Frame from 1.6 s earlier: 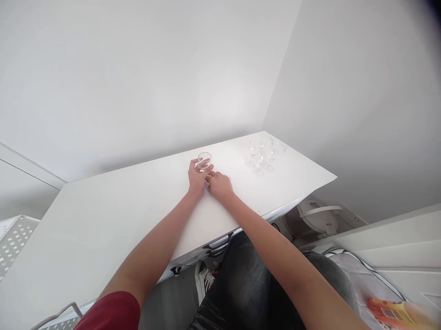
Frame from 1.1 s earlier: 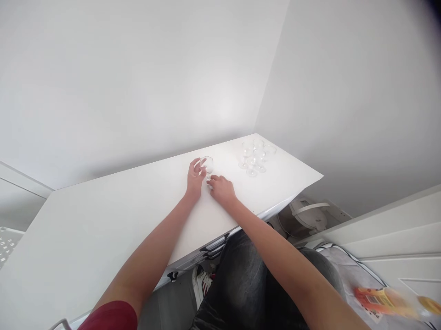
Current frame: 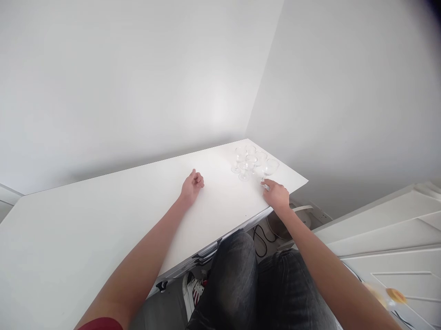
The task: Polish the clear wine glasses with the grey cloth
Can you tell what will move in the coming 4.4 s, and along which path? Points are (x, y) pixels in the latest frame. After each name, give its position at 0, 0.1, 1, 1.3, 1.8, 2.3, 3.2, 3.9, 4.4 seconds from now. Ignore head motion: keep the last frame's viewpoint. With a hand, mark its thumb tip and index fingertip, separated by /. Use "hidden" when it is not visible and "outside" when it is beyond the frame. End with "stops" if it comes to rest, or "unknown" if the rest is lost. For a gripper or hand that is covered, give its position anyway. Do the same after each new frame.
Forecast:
bunch of clear wine glasses: (245, 159) (245, 159) (245, 159) (245, 159) (245, 159) (245, 159) (245, 159) (248, 163) (226, 165)
left hand: (195, 168)/(197, 183) (196, 169)/(193, 184) (221, 197)/(202, 200) (222, 197)/(204, 198) (222, 195)/(205, 197) (219, 186)/(219, 187) (251, 159)/(258, 158) (247, 160)/(253, 162) (227, 161)/(231, 160)
right hand: (268, 190)/(262, 183) (268, 190)/(262, 183) (252, 235)/(251, 239) (252, 235)/(250, 239) (252, 235)/(249, 239) (251, 235)/(249, 238) (248, 234)/(246, 237) (246, 234)/(244, 235) (246, 233)/(243, 232)

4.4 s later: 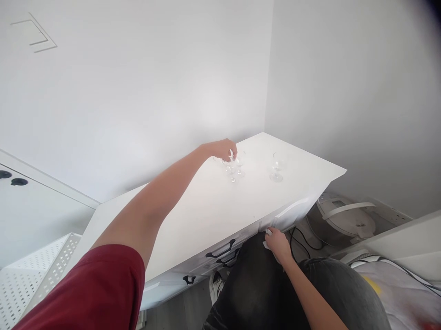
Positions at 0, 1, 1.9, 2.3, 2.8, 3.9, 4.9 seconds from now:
clear wine glass: (278, 164) (278, 164) (278, 164) (278, 164) (281, 157) (142, 214) (148, 211)
bunch of clear wine glasses: (232, 165) (153, 195) (146, 196) stops
grey cloth: (267, 240) (269, 241) (269, 241) hidden hidden (271, 240) (268, 254)
left hand: (229, 162)/(234, 159) (147, 196)/(151, 189) (192, 159)/(193, 156) (288, 165)/(277, 141) (293, 162)/(284, 148) (150, 215)/(133, 213) (154, 214)/(151, 214)

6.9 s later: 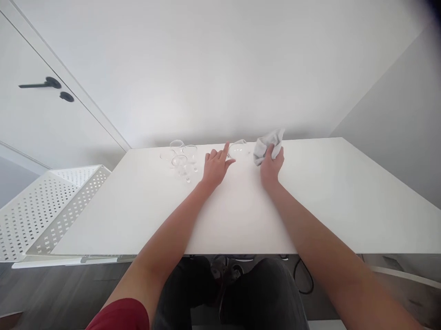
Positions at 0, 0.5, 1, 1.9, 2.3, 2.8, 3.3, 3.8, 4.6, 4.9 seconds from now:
clear wine glass: (236, 150) (234, 156) (236, 162) (238, 164) (237, 165) (238, 167) (238, 162) (239, 163) (243, 162) (240, 166)
grey cloth: (267, 147) (244, 154) (242, 163) (248, 166) (245, 167) (245, 168) (246, 166) (246, 166) (253, 164) (247, 168)
left hand: (235, 161)/(229, 146) (232, 161)/(230, 150) (235, 165)/(234, 156) (222, 152)/(220, 164) (224, 155)/(220, 164) (225, 159)/(222, 165) (230, 157)/(224, 156) (230, 158)/(221, 161) (229, 161)/(226, 166) (229, 162)/(227, 171)
right hand: (269, 146)/(265, 150) (244, 156)/(244, 147) (240, 165)/(241, 147) (254, 150)/(247, 146) (248, 155)/(242, 150) (243, 161)/(240, 152) (246, 157)/(244, 151) (242, 161)/(242, 156) (258, 149)/(252, 151) (246, 157)/(244, 156)

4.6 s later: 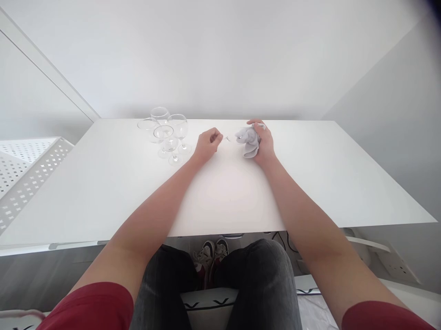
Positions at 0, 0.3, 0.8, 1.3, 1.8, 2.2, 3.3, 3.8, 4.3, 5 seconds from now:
clear wine glass: (238, 138) (234, 142) (236, 138) (231, 121) (241, 138) (239, 131) (240, 143) (239, 148) (242, 144) (244, 145)
grey cloth: (249, 141) (242, 145) (243, 141) (264, 130) (248, 135) (245, 126) (244, 142) (242, 147) (247, 142) (248, 139)
left hand: (221, 136)/(218, 143) (222, 138)/(219, 149) (223, 144)/(223, 149) (226, 137)/(222, 141) (235, 145)/(229, 150) (230, 138)/(226, 144) (232, 142)/(223, 149) (233, 144)/(223, 150) (233, 141)/(228, 151) (236, 149)/(232, 156)
right hand: (257, 122)/(248, 126) (243, 132)/(238, 132) (241, 131)/(240, 128) (272, 120)/(267, 117) (269, 118)/(251, 112) (265, 122)/(256, 110) (248, 133)/(239, 128) (240, 140)/(241, 135) (243, 137)/(247, 135) (250, 136)/(256, 140)

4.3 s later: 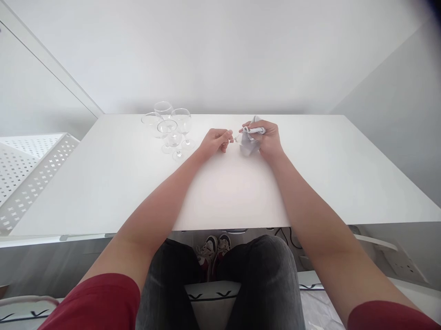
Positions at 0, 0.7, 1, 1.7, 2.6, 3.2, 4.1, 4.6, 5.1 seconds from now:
clear wine glass: (247, 139) (249, 139) (245, 137) (245, 134) (240, 119) (250, 138) (231, 121) (228, 125) (230, 130)
grey cloth: (252, 137) (253, 134) (249, 133) (249, 131) (249, 115) (255, 133) (244, 145) (246, 152) (252, 134)
left hand: (237, 135)/(232, 146) (240, 144)/(236, 151) (239, 139)/(232, 148) (237, 137)/(234, 142) (234, 131)/(231, 138) (239, 143)/(234, 152) unknown
right hand: (248, 132)/(252, 130) (255, 130)/(261, 135) (251, 127)/(248, 123) (252, 126)/(243, 121) (249, 121)/(247, 108) (259, 115)/(250, 123) (238, 128)/(233, 138) (236, 138)/(232, 142) (270, 110)/(251, 122)

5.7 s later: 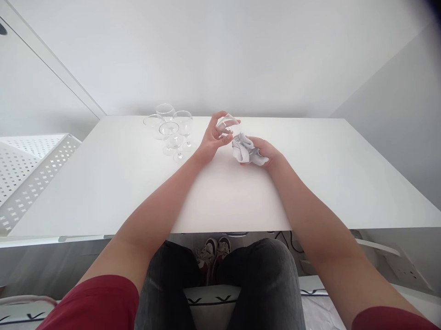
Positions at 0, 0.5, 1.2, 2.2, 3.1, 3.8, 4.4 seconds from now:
grey cloth: (247, 150) (245, 155) (237, 143) (236, 144) (246, 141) (248, 131) (262, 136)
left hand: (232, 138)/(229, 115) (235, 140)/(233, 116) (233, 134)/(229, 116) (232, 132)/(231, 119) (237, 141)/(229, 116) (231, 132)/(219, 114) (229, 130)/(217, 113)
right hand: (244, 139)/(240, 145) (237, 146)/(237, 145) (230, 144)/(245, 141) (231, 143)/(245, 142) (251, 125)/(251, 125) (259, 125)/(260, 129) (268, 125)/(277, 134)

